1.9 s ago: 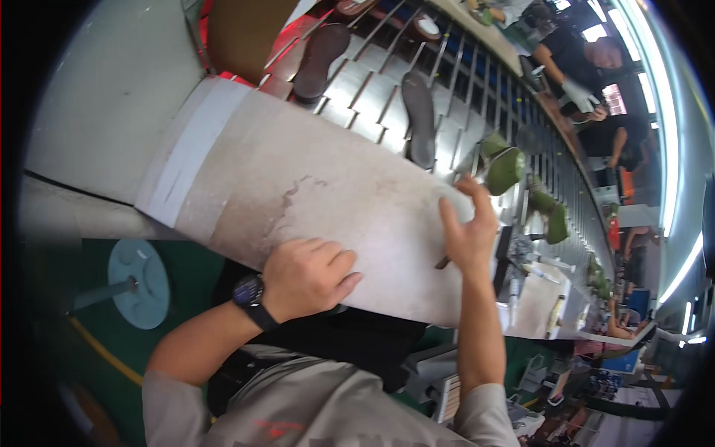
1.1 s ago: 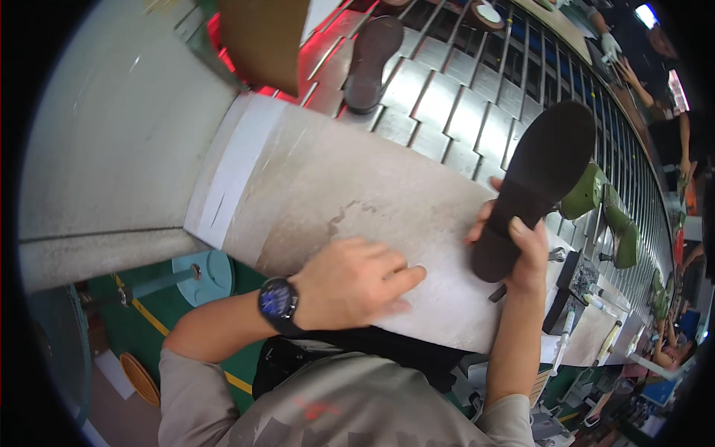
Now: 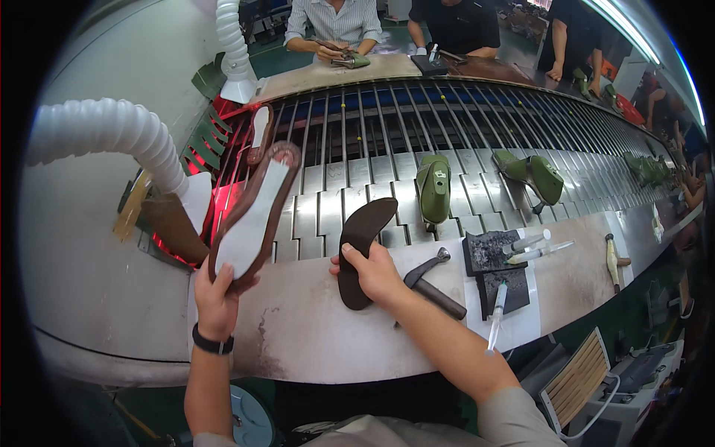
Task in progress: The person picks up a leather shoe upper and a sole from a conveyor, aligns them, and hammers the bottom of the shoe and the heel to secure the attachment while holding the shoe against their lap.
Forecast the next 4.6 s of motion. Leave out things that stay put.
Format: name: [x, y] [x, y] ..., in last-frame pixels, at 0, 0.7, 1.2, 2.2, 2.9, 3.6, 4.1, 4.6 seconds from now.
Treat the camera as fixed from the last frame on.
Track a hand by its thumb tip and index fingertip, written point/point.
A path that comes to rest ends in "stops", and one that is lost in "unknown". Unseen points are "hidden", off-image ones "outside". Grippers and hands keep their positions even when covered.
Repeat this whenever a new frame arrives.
dark brown shoe sole: [361, 248] [378, 314] [376, 321] [373, 329] [297, 406] [246, 398] [232, 405] [227, 415]
brown leather shoe upper on green last: [255, 218] [277, 374] [295, 360] [273, 368] [249, 366] [223, 364] [238, 360] [233, 368]
left hand: [225, 263]/[233, 247] [314, 406]/[301, 404] [342, 397]/[348, 386] [317, 397]/[322, 387] [202, 338]/[229, 297] [239, 438]/[242, 339] [259, 445]/[244, 348] [227, 407]/[244, 351]
right hand: [344, 245]/[340, 250] [366, 316]/[360, 313] [372, 319]/[366, 314] [388, 313]/[371, 314] [319, 418]/[308, 393] [271, 415]/[266, 399] [283, 412]/[276, 405] [269, 414]/[259, 399]

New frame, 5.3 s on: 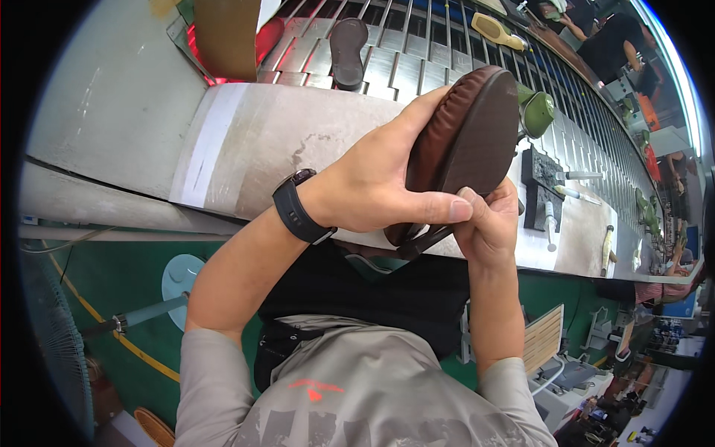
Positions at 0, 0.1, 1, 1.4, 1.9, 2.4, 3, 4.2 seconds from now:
dark brown shoe sole: [475, 156] [477, 159] [476, 174] [453, 212] [296, 238] [276, 259] [269, 257] [270, 267]
brown leather shoe upper on green last: [440, 140] [444, 143] [446, 139] [423, 162] [318, 187] [297, 215] [294, 215] [291, 218]
left hand: [469, 215]/[466, 91] [468, 214]/[463, 96] [469, 159]/[469, 113] [443, 184]/[438, 151] [190, 189]/[266, 137] [182, 280]/[247, 172] [229, 246]/[233, 201] [284, 307]/[222, 240]
right hand: [466, 188]/[458, 156] [468, 192]/[460, 160] [455, 212]/[452, 167] [419, 250]/[421, 218] [356, 249]/[357, 236] [339, 261]/[348, 258] [322, 257]/[334, 256] [295, 258]/[308, 253]

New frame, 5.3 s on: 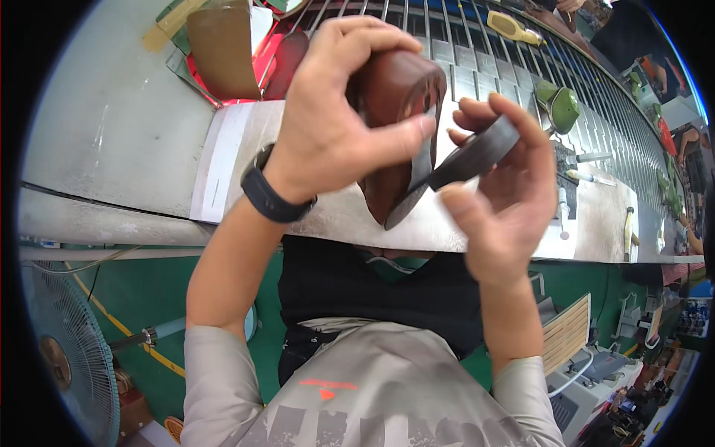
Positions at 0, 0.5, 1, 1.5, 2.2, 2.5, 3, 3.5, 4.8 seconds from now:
dark brown shoe sole: [449, 170] [428, 167] [421, 172] [429, 198] [389, 323] [390, 336] [366, 231] [366, 233] [378, 216]
brown leather shoe upper on green last: [393, 123] [395, 147] [391, 156] [407, 184] [367, 279] [358, 256] [360, 205] [363, 203] [372, 195]
left hand: [410, 117]/[410, 40] [453, 235]/[416, 84] [451, 229]/[409, 93] [464, 247]/[424, 114] [418, 356]/[365, 256] [413, 354]/[370, 300] [362, 254]/[331, 210] [372, 256]/[355, 211] [358, 249]/[343, 212]
right hand: [435, 185]/[498, 97] [373, 194]/[448, 115] [373, 199]/[438, 120] [390, 214]/[444, 142] [357, 298]/[410, 251] [369, 318]/[400, 270] [376, 252]/[377, 192] [366, 245]/[377, 184] [405, 208]/[406, 149]

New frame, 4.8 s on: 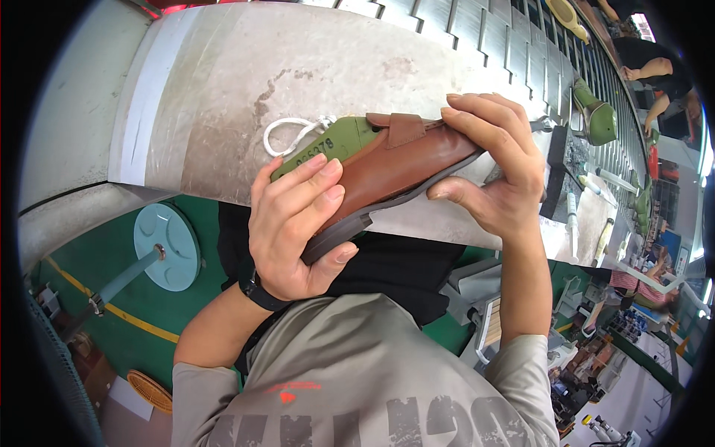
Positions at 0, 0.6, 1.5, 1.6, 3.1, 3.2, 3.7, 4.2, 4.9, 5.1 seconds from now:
dark brown shoe sole: [391, 202] [382, 208] [462, 192] [461, 193] [446, 194] [441, 199] [409, 257] [411, 236] [368, 139] [331, 165]
brown leather shoe upper on green last: [385, 168] [371, 172] [454, 166] [452, 166] [431, 172] [431, 168] [431, 175] [416, 180] [362, 109] [294, 191]
left hand: [356, 246]/[338, 189] [357, 247]/[343, 192] [443, 217]/[471, 102] [442, 216]/[470, 101] [444, 218]/[449, 90] [444, 222]/[447, 93] [446, 221]/[453, 105] [437, 197]/[442, 99] [317, 200]/[286, 107] [219, 96]/[250, 55]
right hand: [424, 191]/[450, 113] [391, 209]/[441, 111] [475, 172]/[486, 125] [475, 172]/[485, 126] [477, 80]/[472, 57] [469, 94]/[470, 66] [460, 113]/[458, 86] [430, 105]/[436, 86] [434, 61]/[428, 100] [390, 173]/[373, 184]

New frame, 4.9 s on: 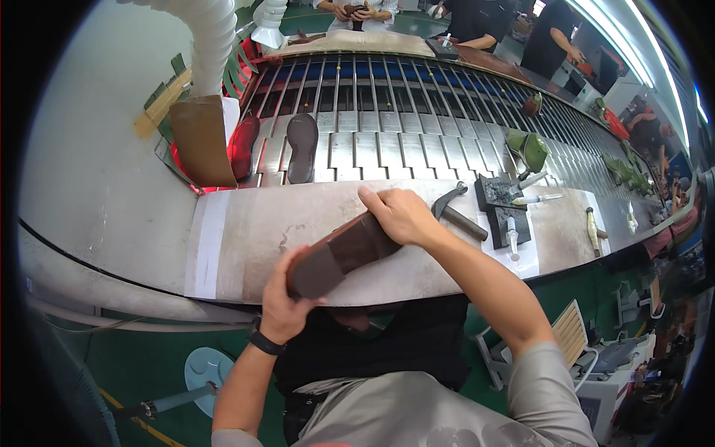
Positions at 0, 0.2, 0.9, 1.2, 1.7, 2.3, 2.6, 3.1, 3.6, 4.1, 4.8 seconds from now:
dark brown shoe sole: [344, 253] [328, 272] [392, 342] [393, 344] [388, 337] [386, 341] [387, 297] [397, 284] [386, 279] stops
brown leather shoe upper on green last: [335, 237] [311, 291] [369, 343] [373, 345] [367, 341] [366, 345] [364, 299] [375, 285] [366, 281] stops
left hand: [324, 292]/[295, 245] [261, 241]/[269, 221] [377, 262]/[380, 278] [380, 259]/[382, 279] [376, 265]/[379, 282] [382, 256]/[381, 268] [367, 206]/[367, 224] [371, 197]/[365, 221] [364, 193]/[357, 216] [366, 197]/[360, 222] [365, 198]/[360, 221]
right hand: [362, 195]/[378, 217] [362, 267]/[364, 283] [417, 301]/[406, 299] [399, 273]/[395, 286] [389, 297]/[390, 296] [373, 268]/[371, 240] [349, 193]/[348, 201] [373, 188]/[366, 197] [370, 344]/[398, 283] [379, 349]/[397, 289] [376, 346]/[384, 278]

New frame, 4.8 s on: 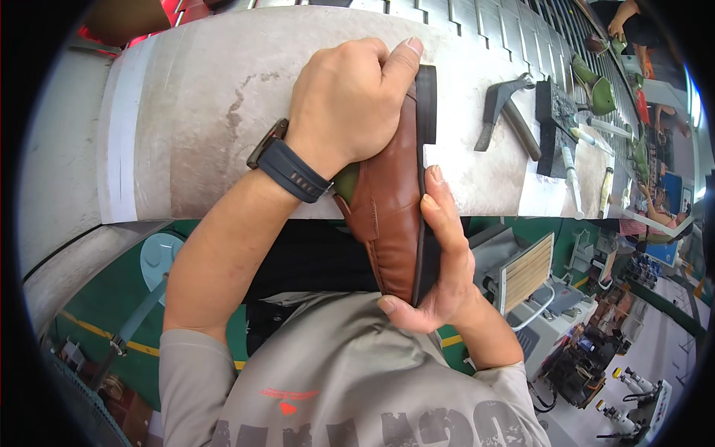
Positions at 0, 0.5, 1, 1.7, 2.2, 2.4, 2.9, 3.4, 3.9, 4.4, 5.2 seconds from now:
dark brown shoe sole: [425, 184] [425, 192] [533, 59] [603, 307] [588, 328] [619, 265] [548, 298] [514, 260] [441, 185] [433, 165] [433, 169]
brown leather shoe upper on green last: [388, 188] [388, 191] [427, 172] [590, 303] [555, 339] [570, 255] [505, 305] [470, 231] [398, 153] [388, 145] [381, 152]
left hand: [413, 47]/[384, 80] [403, 49]/[385, 88] outside [457, 269]/[506, 197] [423, 308]/[451, 242] [471, 312]/[477, 268] [452, 327]/[520, 287] [483, 310]/[505, 290] [390, 224]/[425, 213] [395, 232]/[418, 224] [402, 233]/[419, 228]
right hand: [388, 288]/[426, 194] [480, 63]/[452, 49] unknown

